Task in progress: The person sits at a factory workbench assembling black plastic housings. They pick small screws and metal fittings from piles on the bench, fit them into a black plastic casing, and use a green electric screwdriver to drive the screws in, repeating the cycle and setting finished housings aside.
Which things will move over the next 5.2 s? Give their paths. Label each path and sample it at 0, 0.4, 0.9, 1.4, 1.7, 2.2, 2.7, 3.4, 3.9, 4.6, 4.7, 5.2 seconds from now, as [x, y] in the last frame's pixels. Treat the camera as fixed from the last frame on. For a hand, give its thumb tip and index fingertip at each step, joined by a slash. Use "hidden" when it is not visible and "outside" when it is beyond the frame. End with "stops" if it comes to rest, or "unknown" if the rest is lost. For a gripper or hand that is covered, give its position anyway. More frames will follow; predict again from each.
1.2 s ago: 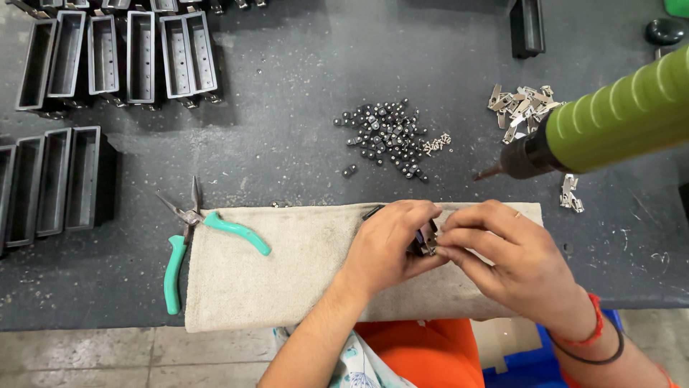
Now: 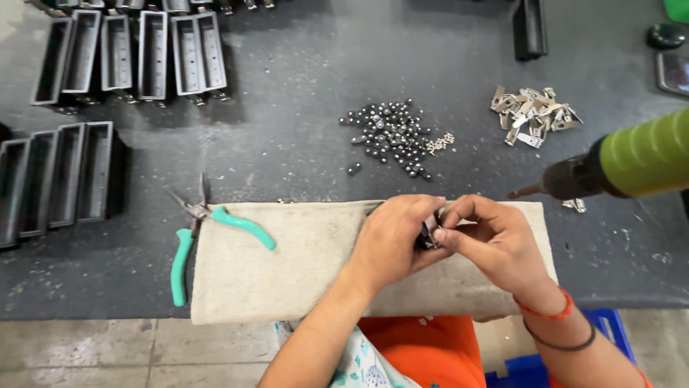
black plastic housing: [424, 231] [427, 230] [430, 230] [434, 232] [435, 233] [438, 235] [427, 232] [432, 219] [449, 234] [388, 285] [393, 293] [356, 237]
green electric screwdriver: [641, 160] [641, 160] [607, 222] [599, 268] [596, 264] [586, 273] [579, 269] [616, 179] outside stops
left hand: [453, 244]/[438, 201] [462, 240]/[439, 199] [466, 238]/[444, 197] [463, 246]/[447, 197] [466, 242]/[447, 197] [468, 245]/[452, 202] [474, 253]/[458, 213] [445, 226]/[441, 177] [466, 252]/[455, 191] [371, 279]/[379, 273] [361, 270]/[377, 269] [388, 242]/[372, 203]
right hand: [446, 237]/[449, 231] [519, 206]/[522, 201] [634, 233]/[614, 214] [683, 337]/[641, 289] outside/[652, 295] outside/[666, 301] outside/[682, 328] [624, 200]/[623, 188] [469, 251]/[476, 238] [401, 262]/[386, 262] [399, 261]/[387, 266] [416, 284]/[456, 242]

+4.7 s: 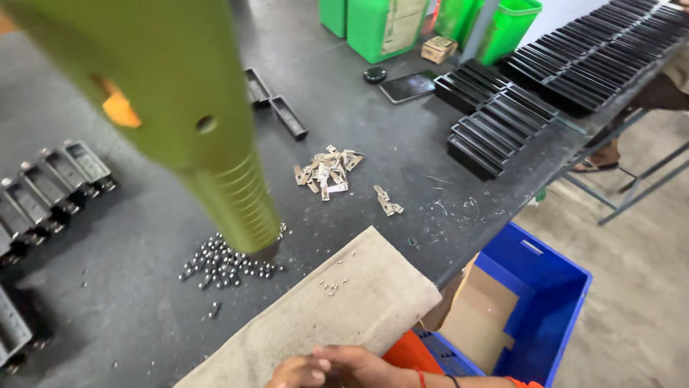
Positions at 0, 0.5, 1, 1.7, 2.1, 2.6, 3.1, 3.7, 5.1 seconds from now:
black plastic housing: [332, 377] [255, 362] [299, 318] [309, 309] [305, 305] [302, 314] [300, 318] stops
green electric screwdriver: [178, 102] [178, 102] [316, 183] [336, 251] [320, 234] [320, 157] stops
silver metal fitting: hidden hidden hidden hidden hidden hidden [319, 206] [321, 229] [302, 314]
left hand: [289, 382]/[305, 368] [287, 342]/[252, 321] [321, 313]/[287, 301] [330, 312]/[292, 292] [327, 308]/[292, 290] [325, 307]/[287, 292] [325, 313]/[287, 298] [324, 312]/[282, 296] [325, 325]/[282, 300]
right hand: [318, 344]/[315, 356] [293, 377]/[297, 320] [297, 231]/[300, 200] [338, 266]/[334, 237] [324, 257]/[320, 234] [347, 162]/[343, 163] [327, 217]/[328, 210] [331, 228]/[333, 214] [317, 330]/[311, 306]

